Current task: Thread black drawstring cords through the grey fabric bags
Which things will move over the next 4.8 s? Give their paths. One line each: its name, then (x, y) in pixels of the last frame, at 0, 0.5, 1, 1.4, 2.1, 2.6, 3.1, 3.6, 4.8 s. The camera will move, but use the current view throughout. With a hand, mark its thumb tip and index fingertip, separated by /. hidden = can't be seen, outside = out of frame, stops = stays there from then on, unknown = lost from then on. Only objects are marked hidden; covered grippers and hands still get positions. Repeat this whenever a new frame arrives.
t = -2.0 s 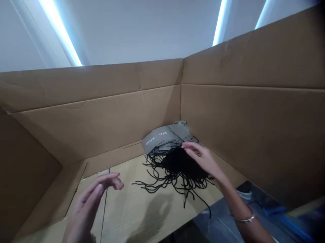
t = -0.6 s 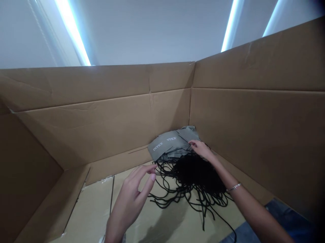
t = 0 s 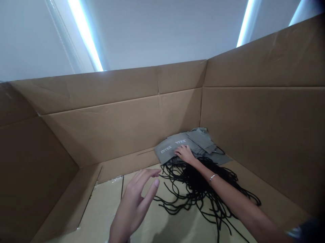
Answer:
grey INTEX fabric bag: (167, 151) (165, 145) (176, 150) (178, 156) (132, 148) (159, 171) stops
red-tipped wire threading tool: (147, 152) (147, 152) (147, 152) (147, 152) (147, 152) (157, 144) (173, 124) (253, 200) (269, 212)
black drawstring cord: hidden hidden hidden hidden hidden hidden hidden (185, 207) (160, 200)
left hand: (157, 183)/(162, 176) (159, 185)/(163, 177) (145, 167)/(140, 153) (149, 171)/(153, 174) (138, 171)/(138, 172) (144, 173)/(144, 171) (141, 166)/(135, 157) (187, 205)/(190, 213) (144, 206)/(140, 208)
right hand: (175, 154)/(176, 152) (169, 150)/(170, 149) (194, 155)/(190, 151) (197, 169)/(193, 162) (182, 147)/(182, 148) (153, 149)/(154, 147) (169, 128)/(167, 129) (214, 206)/(209, 197) (203, 202)/(207, 209)

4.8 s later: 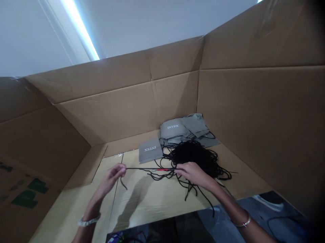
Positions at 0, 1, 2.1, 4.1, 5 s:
bundle of black cords: (194, 157) (194, 157) (197, 161) (115, 143) (110, 145)
red-tipped wire threading tool: (193, 170) (159, 162) (228, 156) (211, 158) (167, 123)
black drawstring cord: (145, 169) (131, 161) (111, 178) stops
black drawstring cord: hidden hidden hidden (121, 124) (147, 132)
left hand: (127, 169)/(126, 171) (122, 162)/(125, 162) (199, 167)/(196, 155) (121, 122)/(120, 122) (159, 112)/(157, 114)
right hand: (174, 171)/(178, 176) (148, 166)/(144, 157) (208, 144)/(210, 145) (194, 150)/(192, 152) (154, 115)/(157, 121)

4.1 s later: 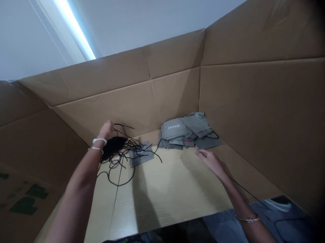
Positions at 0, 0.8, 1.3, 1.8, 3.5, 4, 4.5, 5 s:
bundle of black cords: (115, 146) (104, 155) (104, 155) (104, 155) (107, 146) (107, 146) (108, 147) (112, 148)
red-tipped wire threading tool: (218, 167) (169, 125) (206, 113) (206, 125) hidden hidden hidden (188, 153)
black drawstring cord: (120, 126) (147, 137) (194, 123) (192, 131) hidden (196, 157) stops
black drawstring cord: hidden (151, 131) (167, 117) hidden (162, 151) stops
left hand: (121, 124)/(120, 124) (159, 114)/(157, 116) (141, 133)/(140, 139) (101, 123)/(97, 121) (119, 143)/(117, 141) (131, 142)/(130, 139) (131, 144)/(130, 141) (137, 146)/(136, 143)
right hand: (197, 153)/(195, 154) (153, 117)/(157, 124) (195, 99)/(198, 111) (193, 115)/(195, 124) unknown

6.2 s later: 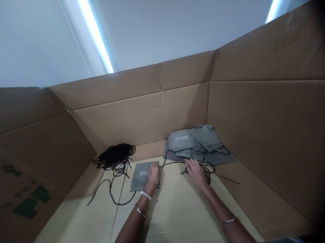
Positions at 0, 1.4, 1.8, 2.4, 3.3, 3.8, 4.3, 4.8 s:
red-tipped wire threading tool: (203, 169) (193, 152) (174, 161) (169, 172) (178, 169) stops
black drawstring cord: (172, 163) (166, 158) (151, 174) (144, 174) (153, 187) stops
right hand: (188, 163)/(184, 161) (191, 150)/(189, 150) (172, 161)/(169, 160) (161, 170)/(159, 167) (168, 166)/(166, 169) (167, 168)/(166, 170) stops

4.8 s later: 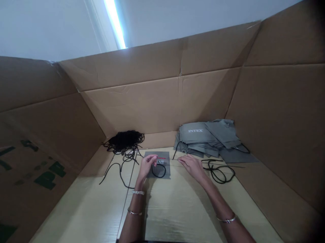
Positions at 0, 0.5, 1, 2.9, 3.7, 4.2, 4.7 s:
grey INTEX fabric bag: (158, 165) (158, 165) (158, 165) (174, 155) (174, 155) (174, 155) (177, 156)
red-tipped wire threading tool: (193, 161) (193, 161) (210, 175) (223, 174) (220, 179) (218, 176) (238, 160)
black drawstring cord: (159, 174) (160, 172) (160, 164) (195, 195) (196, 196) (196, 195) (200, 187)
left hand: (156, 156)/(157, 157) (159, 156)/(160, 158) (175, 164)/(177, 166) (167, 160)/(166, 157) (167, 161)/(167, 159) (171, 162)/(170, 161) (168, 143)/(170, 144)
right hand: (179, 160)/(178, 162) (180, 159)/(175, 159) (174, 163)/(170, 163) (177, 159)/(176, 161) (177, 162)/(177, 163) (176, 163)/(176, 165) (180, 148)/(176, 150)

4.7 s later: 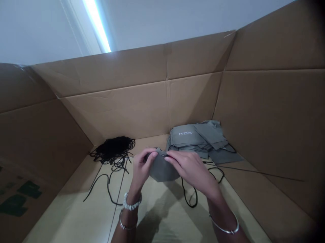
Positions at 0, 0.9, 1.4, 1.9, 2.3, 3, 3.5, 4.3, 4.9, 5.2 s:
grey INTEX fabric bag: (163, 167) (157, 184) (154, 187) (153, 186) (154, 184) (159, 183) stops
red-tipped wire threading tool: (223, 167) (200, 170) (201, 169) (203, 168) (207, 168) (210, 168) stops
black drawstring cord: (188, 199) (179, 199) (178, 201) (176, 198) (174, 195) (177, 192) stops
left hand: (155, 152)/(157, 153) (155, 163)/(156, 171) (157, 164)/(157, 173) (157, 165)/(157, 173) (161, 170)/(160, 173) (163, 169)/(162, 172) stops
right hand: (167, 158)/(164, 158) (168, 165)/(171, 175) (167, 167)/(170, 177) (166, 168)/(171, 177) (165, 170)/(171, 179) (168, 169)/(177, 178) stops

